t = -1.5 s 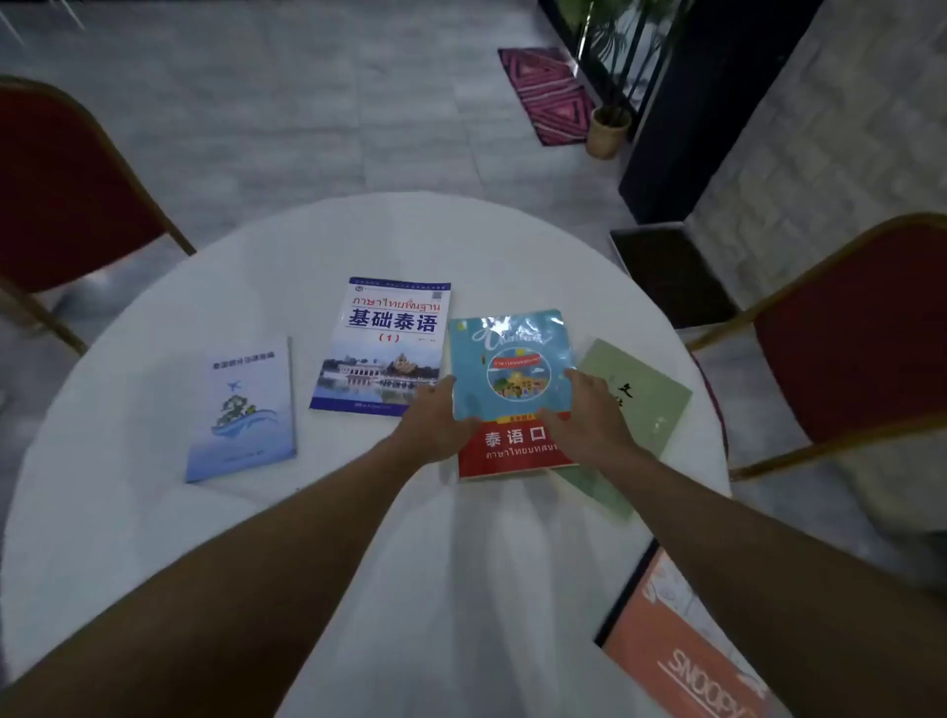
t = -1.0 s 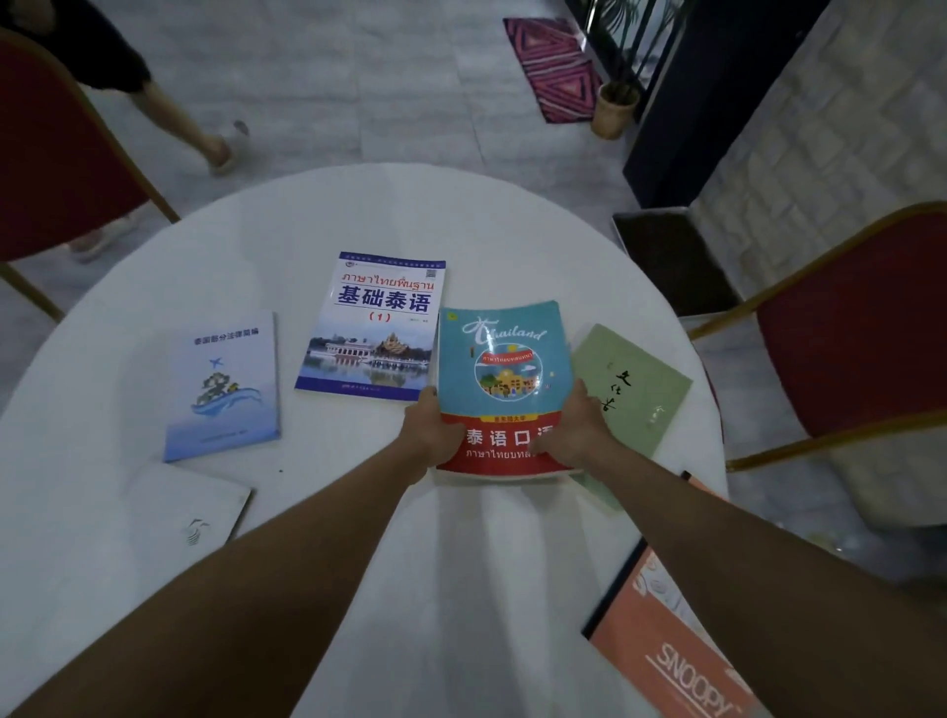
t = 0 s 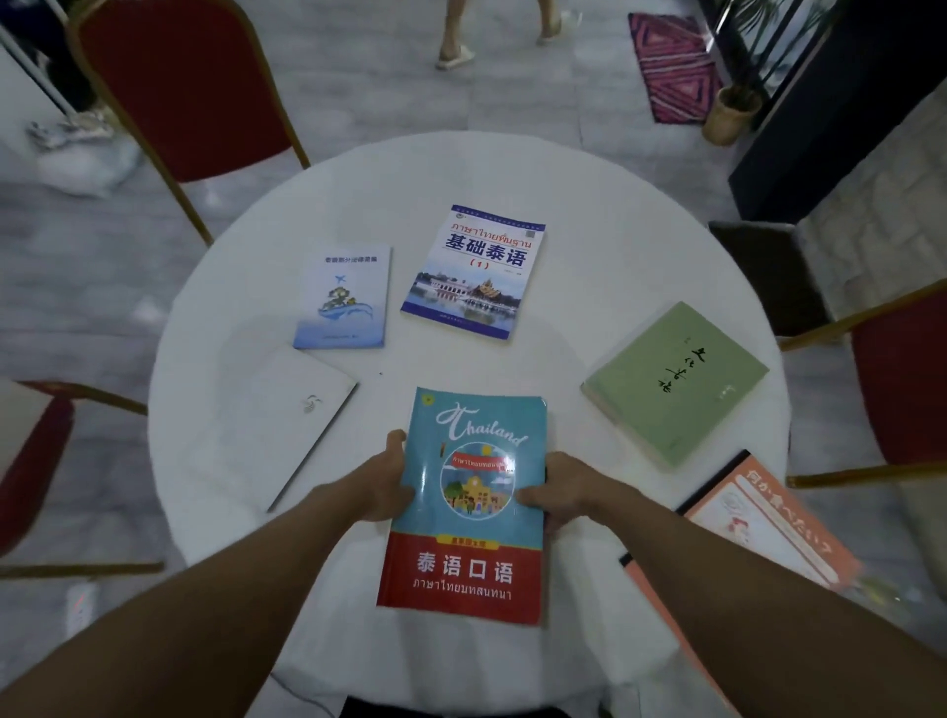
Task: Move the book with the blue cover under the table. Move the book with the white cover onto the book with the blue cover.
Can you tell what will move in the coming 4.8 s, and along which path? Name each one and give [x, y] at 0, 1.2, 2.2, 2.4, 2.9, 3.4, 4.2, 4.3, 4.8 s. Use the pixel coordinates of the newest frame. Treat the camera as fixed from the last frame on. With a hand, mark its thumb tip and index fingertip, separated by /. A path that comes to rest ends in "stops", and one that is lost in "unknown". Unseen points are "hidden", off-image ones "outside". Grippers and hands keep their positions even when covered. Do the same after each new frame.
teal and red Thailand book: [469, 503] [466, 536] [481, 586] stops
white and purple Thai textbook: [475, 271] [475, 271] [475, 270] [475, 274] [466, 278] [471, 382] [465, 525] stops
left hand: [426, 491]/[407, 437] [443, 479]/[430, 418] [440, 298]/[419, 278] [435, 288]/[432, 276] [435, 272]/[427, 248] [429, 381]/[419, 359] [414, 539]/[406, 494] [415, 542]/[402, 484] [425, 552]/[407, 491]
right hand: [518, 500]/[522, 487] [496, 478]/[524, 414] [474, 319]/[507, 313] [470, 318]/[506, 318] [478, 307]/[491, 316] [510, 414]/[517, 383] [505, 556]/[529, 502] [497, 544]/[546, 480] [494, 554]/[535, 459]

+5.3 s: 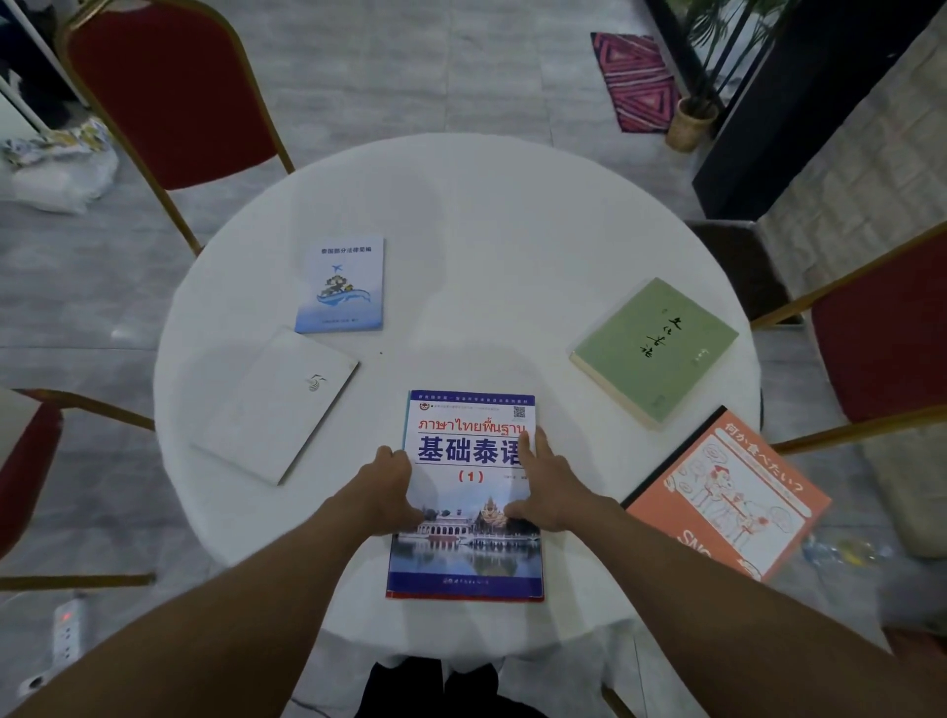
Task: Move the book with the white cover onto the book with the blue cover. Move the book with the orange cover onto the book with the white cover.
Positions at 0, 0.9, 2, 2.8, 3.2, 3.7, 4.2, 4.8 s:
orange Snoopy notebook: [729, 503] [729, 503] [706, 508] [702, 482] [551, 453] [469, 487] [469, 493] [469, 495]
left hand: [434, 520]/[414, 464] [436, 514]/[420, 419] [625, 499]/[612, 451] [658, 504]/[665, 480] [507, 456]/[496, 431] [425, 504]/[405, 475] [439, 518]/[412, 441] [436, 521]/[418, 436]
right hand: [503, 511]/[524, 427] [494, 516]/[528, 423] [722, 512]/[775, 501] [704, 520]/[750, 503] [581, 489]/[618, 455] [509, 503]/[535, 470] [505, 510]/[535, 443] [488, 524]/[517, 435]

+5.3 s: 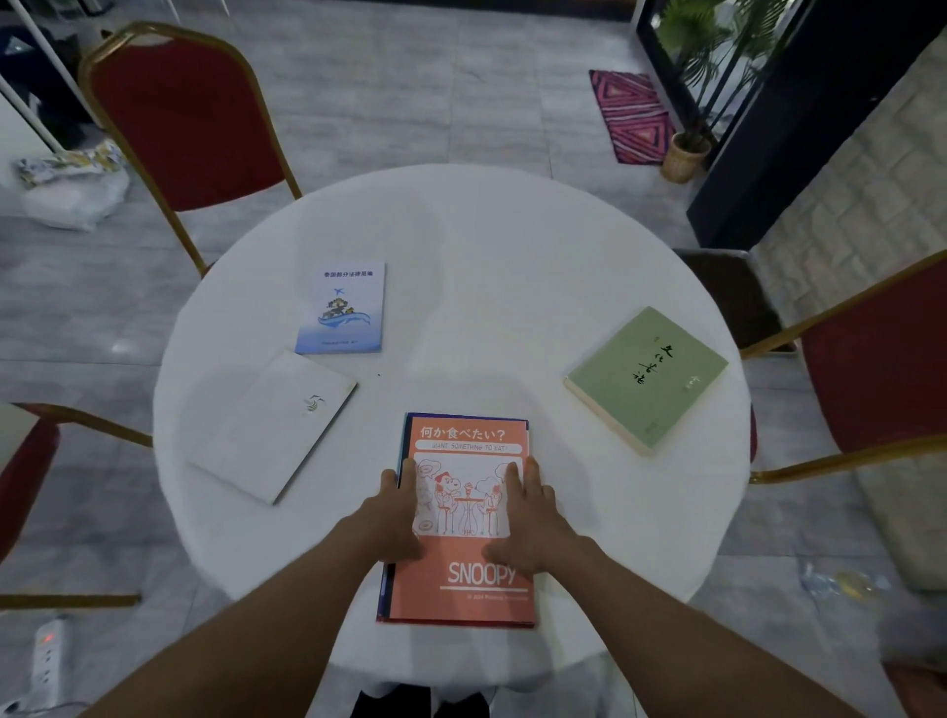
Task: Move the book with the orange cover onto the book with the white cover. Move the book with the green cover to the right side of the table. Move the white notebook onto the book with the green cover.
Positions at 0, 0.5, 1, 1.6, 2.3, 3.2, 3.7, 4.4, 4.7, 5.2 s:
green book with calligraphy: [647, 378] [647, 378] [647, 378] [646, 372] [604, 449] [612, 451] stops
white notebook: [275, 425] [275, 425] [275, 425] [275, 425] [275, 425] [275, 425] [285, 430] [299, 437] [301, 442] [328, 392]
left hand: [428, 546]/[413, 455] [429, 545]/[417, 458] [488, 421]/[473, 381] [583, 391]/[578, 365] [576, 489]/[567, 420] [528, 412]/[515, 362] [401, 369]/[380, 327] [295, 399]/[262, 364] [292, 406]/[252, 381] [294, 347]/[287, 343]
right hand: [481, 548]/[514, 458] [477, 541]/[512, 462] [572, 426]/[605, 408] [632, 422]/[664, 407] [627, 500]/[652, 460] [583, 419]/[613, 383] [471, 363]/[501, 333] [345, 389]/[371, 364] [331, 410]/[349, 379] [357, 368]/[379, 359]

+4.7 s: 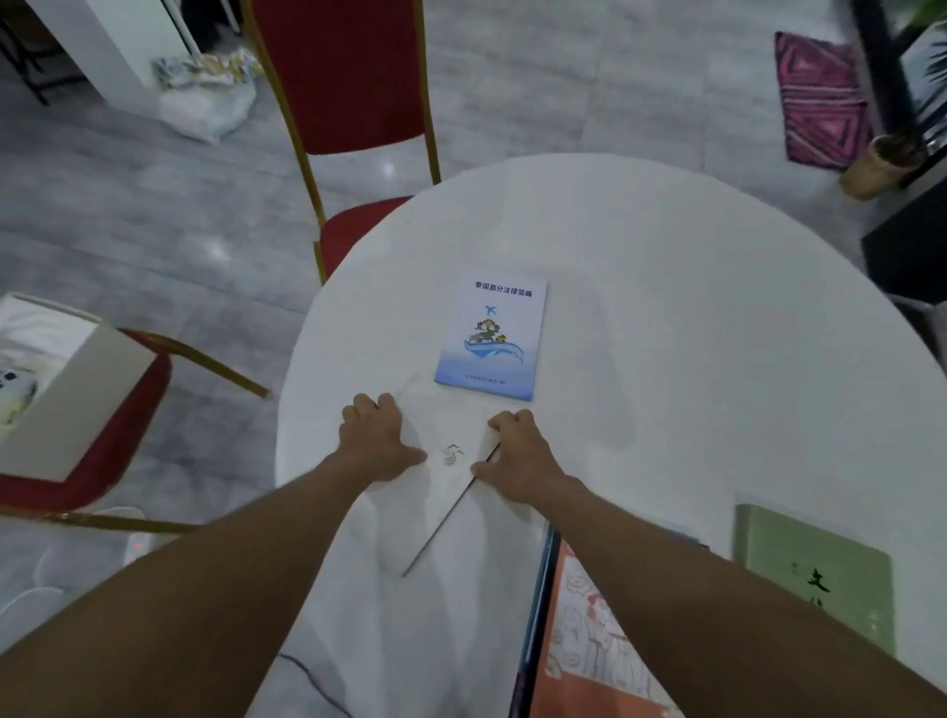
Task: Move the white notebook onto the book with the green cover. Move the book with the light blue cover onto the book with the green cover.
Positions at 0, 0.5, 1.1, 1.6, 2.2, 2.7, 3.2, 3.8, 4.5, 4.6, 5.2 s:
white notebook: [422, 481] [469, 444] [711, 544] [815, 635] [830, 648] [845, 551] stops
light blue booklet with airplane: [493, 333] [493, 333] [493, 333] [493, 333] [493, 333] [493, 333] [493, 333] [493, 333] [535, 338] [547, 349] [715, 465]
left hand: [427, 452]/[385, 406] [451, 396]/[438, 382] [698, 510]/[666, 452] [796, 608]/[746, 536] [807, 623]/[754, 553] [766, 501]/[732, 427] [610, 398]/[574, 340] [484, 365]/[457, 328] [494, 372]/[495, 346] [510, 374]/[509, 348] [674, 485]/[657, 434]
right hand: [471, 469]/[491, 428] [517, 435]/[536, 418] [790, 541]/[801, 513] [881, 624]/[902, 574] [860, 617]/[888, 593] [837, 526]/[874, 489] [679, 413]/[715, 380] [533, 384]/[565, 358] [544, 399]/[565, 393] [562, 397]/[577, 391] [756, 507]/[774, 472]

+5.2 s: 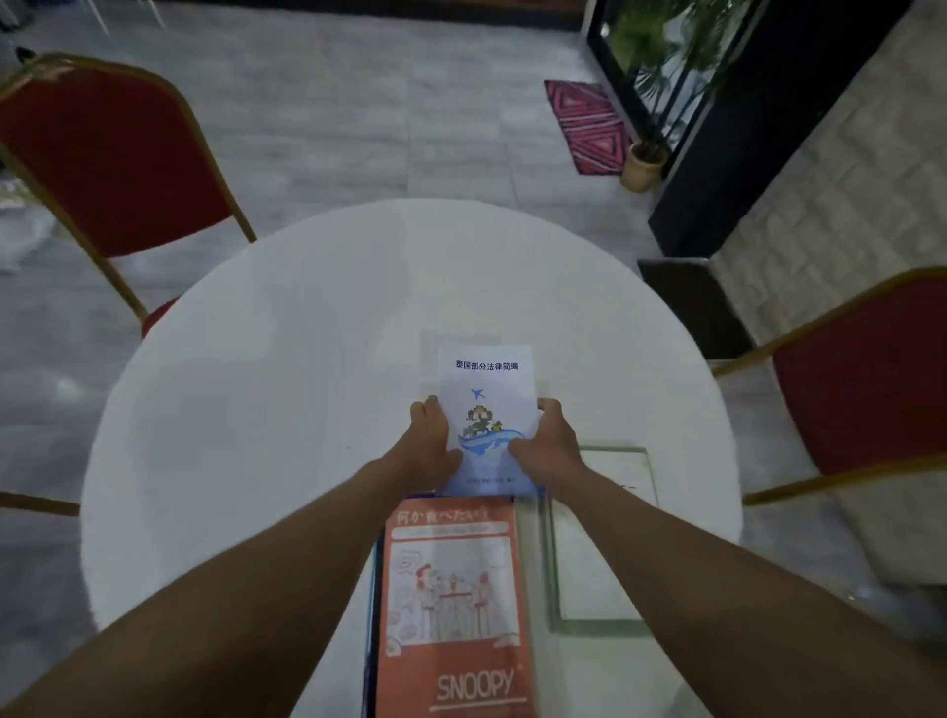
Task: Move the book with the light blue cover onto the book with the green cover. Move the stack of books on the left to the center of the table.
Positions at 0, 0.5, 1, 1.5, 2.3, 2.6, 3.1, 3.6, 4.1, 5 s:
teal and red Thailand book: hidden hidden hidden hidden hidden [436, 452] [429, 376] [427, 379] [430, 384] [441, 327]
white and purple Thai textbook: hidden hidden hidden hidden hidden [433, 457] [431, 390] [429, 394] [432, 400] hidden
orange Snoopy notebook: [451, 607] [451, 607] [451, 607] [451, 607] [453, 615] [446, 577] [440, 466] [439, 464] [440, 468] [439, 420]
light blue booklet with airplane: [487, 420] [603, 511] [613, 533] stops
left hand: [454, 447]/[439, 411] [581, 553]/[542, 475] [591, 567]/[549, 486] [494, 537]/[471, 486] [414, 572]/[402, 554] [413, 526]/[406, 507] [395, 440]/[361, 403] [387, 453]/[362, 412] [389, 455]/[362, 420] [394, 410]/[387, 400]
right hand: [520, 442]/[533, 411] [623, 519]/[650, 497] [639, 532]/[656, 519] [558, 511]/[575, 469] [472, 555]/[504, 517] [468, 509]/[501, 471] [462, 432]/[498, 388] [479, 452]/[492, 412] [478, 455]/[495, 421] [479, 417]/[488, 400]

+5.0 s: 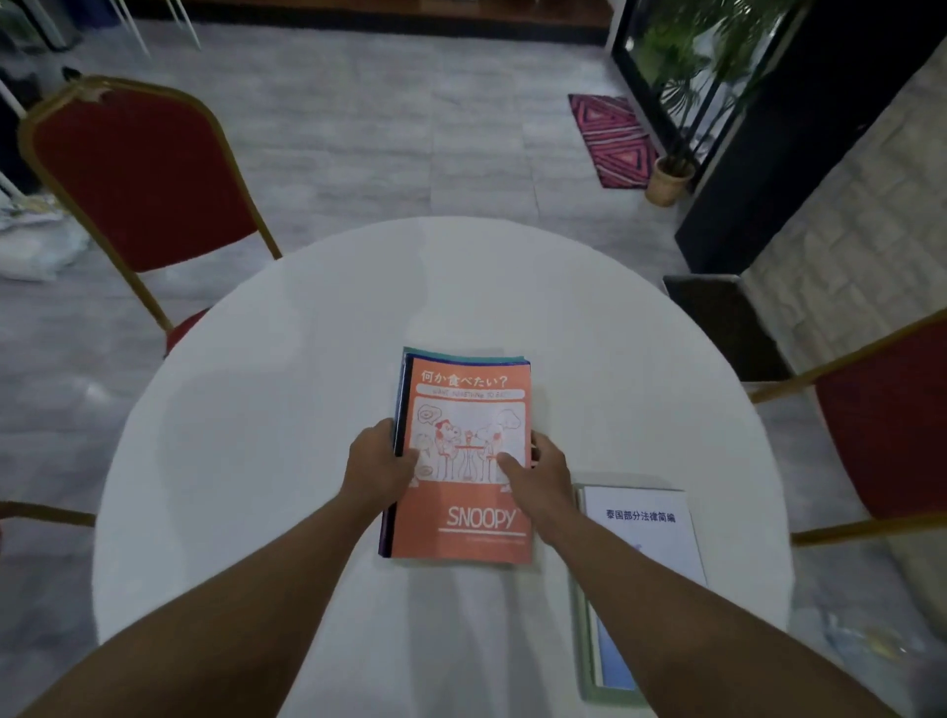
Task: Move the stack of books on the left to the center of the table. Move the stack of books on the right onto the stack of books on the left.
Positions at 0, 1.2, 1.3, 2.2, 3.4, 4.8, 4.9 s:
orange Snoopy notebook: [463, 457] [471, 388] [473, 387] [478, 398] stops
green book with calligraphy: [607, 693] [607, 693] [607, 693] [651, 695] [697, 453] [673, 422] [651, 404]
light blue booklet with airplane: [647, 580] [647, 580] [647, 580] [653, 590] [691, 530] [661, 524] [642, 513]
left hand: [415, 444]/[408, 432] [448, 384]/[429, 362] [463, 392]/[445, 370] [602, 538]/[557, 520] [628, 489]/[620, 428] [604, 488]/[605, 434] [588, 474]/[590, 434]
right hand: [504, 454]/[514, 435] [517, 384]/[546, 376] [531, 391]/[559, 380] [656, 543]/[687, 545] [690, 512]/[729, 472] [671, 521]/[687, 483] [658, 504]/[665, 473]

